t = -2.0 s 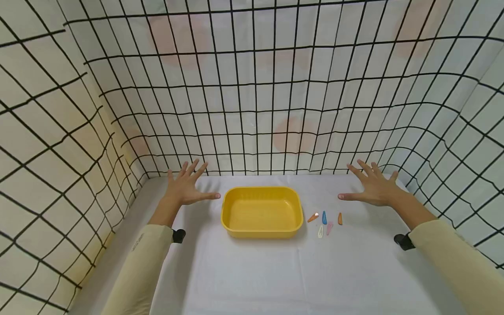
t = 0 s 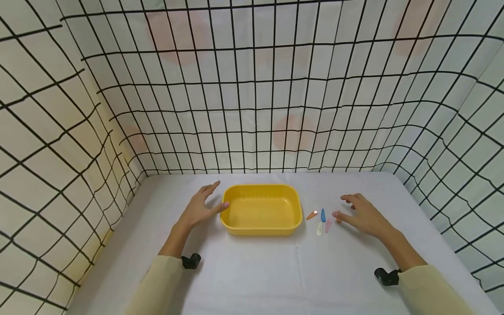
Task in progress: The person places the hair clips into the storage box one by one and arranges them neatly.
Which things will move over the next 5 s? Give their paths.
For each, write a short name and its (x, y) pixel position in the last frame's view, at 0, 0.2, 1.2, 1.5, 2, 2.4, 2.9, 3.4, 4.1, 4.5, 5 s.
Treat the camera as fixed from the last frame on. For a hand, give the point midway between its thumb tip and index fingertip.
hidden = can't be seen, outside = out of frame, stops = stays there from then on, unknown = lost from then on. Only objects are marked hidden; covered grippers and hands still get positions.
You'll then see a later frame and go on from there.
orange hair clip: hidden hidden (337, 214) (335, 213) (335, 212) (336, 210) (330, 206) (314, 199) (286, 198) (271, 199) (254, 205)
right hand: (340, 206) (340, 209) (341, 217) (339, 216) (338, 216) (340, 212) (334, 206) (318, 200) (289, 197) (275, 198) (258, 205)

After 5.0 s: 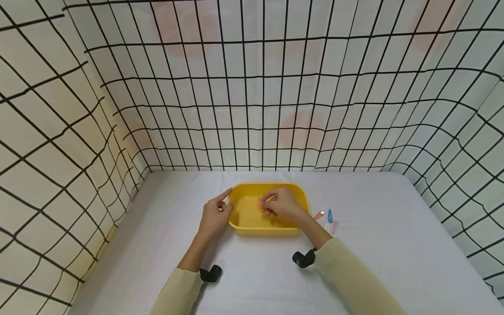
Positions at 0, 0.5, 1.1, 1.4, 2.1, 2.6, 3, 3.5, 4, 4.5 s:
orange hair clip: (260, 205) (247, 211) (242, 212) stops
right hand: (264, 204) (252, 209) (247, 211) (246, 212) (249, 210) (265, 205) (279, 200) (303, 196) (323, 202) (332, 209)

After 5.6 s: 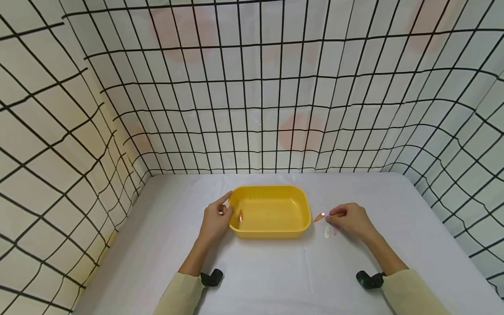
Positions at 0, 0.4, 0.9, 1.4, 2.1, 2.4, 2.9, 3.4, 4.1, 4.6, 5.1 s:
blue hair clip: hidden hidden (330, 214) (333, 213) (334, 210) (332, 206) (320, 199) (302, 196) (280, 200) (267, 205) (255, 211)
right hand: (331, 217) (332, 217) (334, 216) (337, 214) (340, 209) (336, 204) (324, 198) (307, 194) (285, 199) (271, 204) (259, 210)

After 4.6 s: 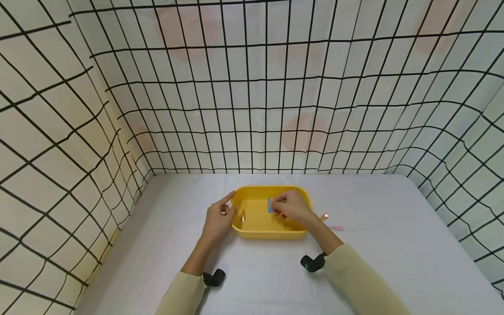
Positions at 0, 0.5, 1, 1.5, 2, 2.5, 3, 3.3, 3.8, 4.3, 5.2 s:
blue hair clip: (270, 206) (257, 211) (253, 214) stops
right hand: (274, 205) (262, 211) (258, 213) (256, 215) (257, 215) (267, 208) (281, 203) (292, 201) (318, 200) (336, 211) (339, 229)

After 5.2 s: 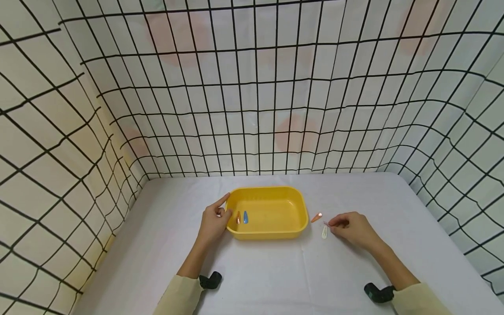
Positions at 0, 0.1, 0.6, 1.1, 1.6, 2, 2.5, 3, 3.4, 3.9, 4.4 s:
pink hair clip: (328, 224) (328, 224) (329, 224) (333, 219) (335, 216) (331, 214) (324, 209) (312, 203) (299, 201) (286, 201) (274, 204)
right hand: (333, 227) (333, 227) (333, 225) (336, 221) (339, 218) (335, 213) (327, 205) (315, 200) (304, 199) (290, 199) (278, 201)

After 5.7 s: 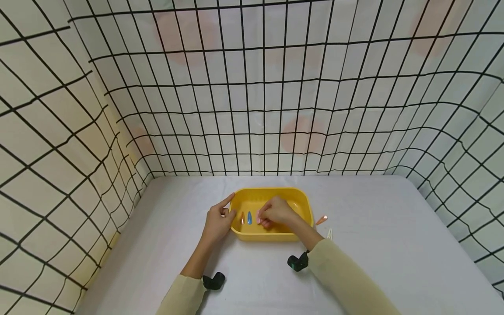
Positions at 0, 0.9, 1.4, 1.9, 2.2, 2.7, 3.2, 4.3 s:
right hand: (263, 216) (263, 217) (270, 212) (285, 205) (296, 203) (314, 206) (327, 213) (333, 235)

